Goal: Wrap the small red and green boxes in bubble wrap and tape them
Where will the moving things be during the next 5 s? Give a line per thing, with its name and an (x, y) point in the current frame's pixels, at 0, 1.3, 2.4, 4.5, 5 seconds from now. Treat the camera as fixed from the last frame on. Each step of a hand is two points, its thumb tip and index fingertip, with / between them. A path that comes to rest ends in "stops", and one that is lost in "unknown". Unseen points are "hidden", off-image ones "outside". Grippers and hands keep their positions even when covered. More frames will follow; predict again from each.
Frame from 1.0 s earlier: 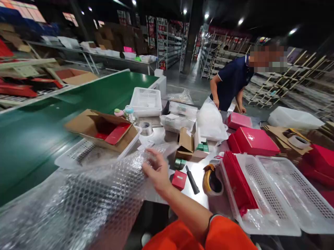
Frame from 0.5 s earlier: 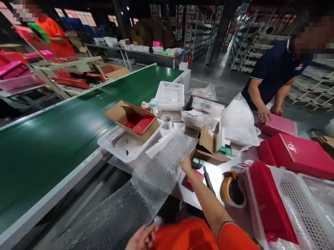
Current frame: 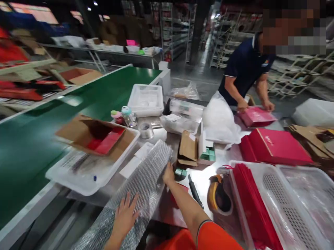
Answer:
bubble wrap sheet: (141, 184) (145, 180) (135, 191) (136, 188) (136, 188)
small red box: (181, 192) (177, 196) (149, 186) (145, 174) (142, 176)
left hand: (135, 210)/(137, 194) (137, 210)/(143, 194) (137, 204)/(137, 188) (139, 192)/(138, 184) unknown
right hand: (161, 173)/(167, 161) (175, 209)/(177, 189) (147, 193)/(149, 179) unknown

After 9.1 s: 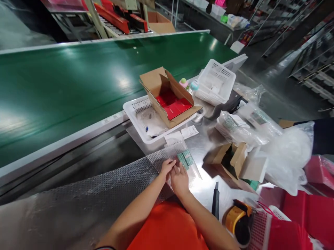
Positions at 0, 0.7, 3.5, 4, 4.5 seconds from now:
bubble wrap sheet: (180, 161) (179, 155) (191, 158) (189, 153) (183, 163)
small red box: hidden hidden (199, 154) (197, 153) (187, 159)
small green boxes: (186, 159) (184, 157) (193, 162) (189, 159) hidden
left hand: (179, 160)/(173, 163) (176, 160)/(175, 159) (191, 156)/(187, 157) (192, 154)/(188, 158) (177, 162)/(173, 163)
right hand: (174, 172)/(170, 165) (180, 164)/(188, 150) (194, 157)/(199, 154) (193, 154)/(197, 154) (189, 162)/(192, 157)

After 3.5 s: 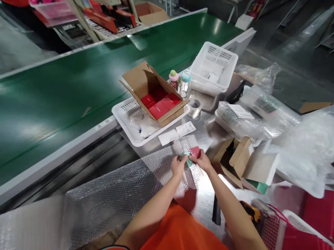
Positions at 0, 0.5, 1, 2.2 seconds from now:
bubble wrap sheet: (187, 156) (185, 152) (177, 164) (182, 154)
small red box: (195, 152) (192, 150) (180, 159) (182, 157)
left hand: (186, 155)/(182, 156) (187, 152)/(183, 157) (172, 161)/(167, 163) (176, 158)/(174, 153)
right hand: (189, 155)/(195, 152) (187, 152)/(193, 151) (180, 162)/(185, 156) (181, 157)/(187, 148)

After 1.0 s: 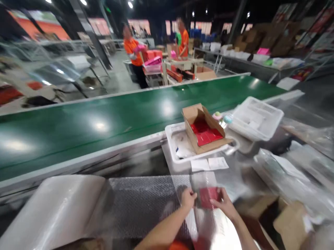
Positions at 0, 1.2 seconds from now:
bubble wrap sheet: (205, 201) (210, 193)
left hand: (198, 196)/(194, 196) (203, 195)/(200, 188)
right hand: (211, 200)/(215, 196) (209, 195)/(216, 188)

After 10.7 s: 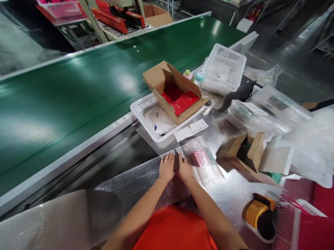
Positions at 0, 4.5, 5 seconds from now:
bubble wrap sheet: (198, 161) (193, 171) (193, 169)
small red box: (198, 158) (195, 170) (197, 168)
black utility knife: (176, 162) (235, 212) (235, 212)
yellow tape dispenser: (260, 217) (263, 222) (246, 225)
left hand: (172, 171)/(175, 155) (193, 177)/(194, 171) (192, 177)/(197, 172)
right hand: (179, 168)/(179, 153) (253, 219)/(251, 220) (250, 239)/(241, 234)

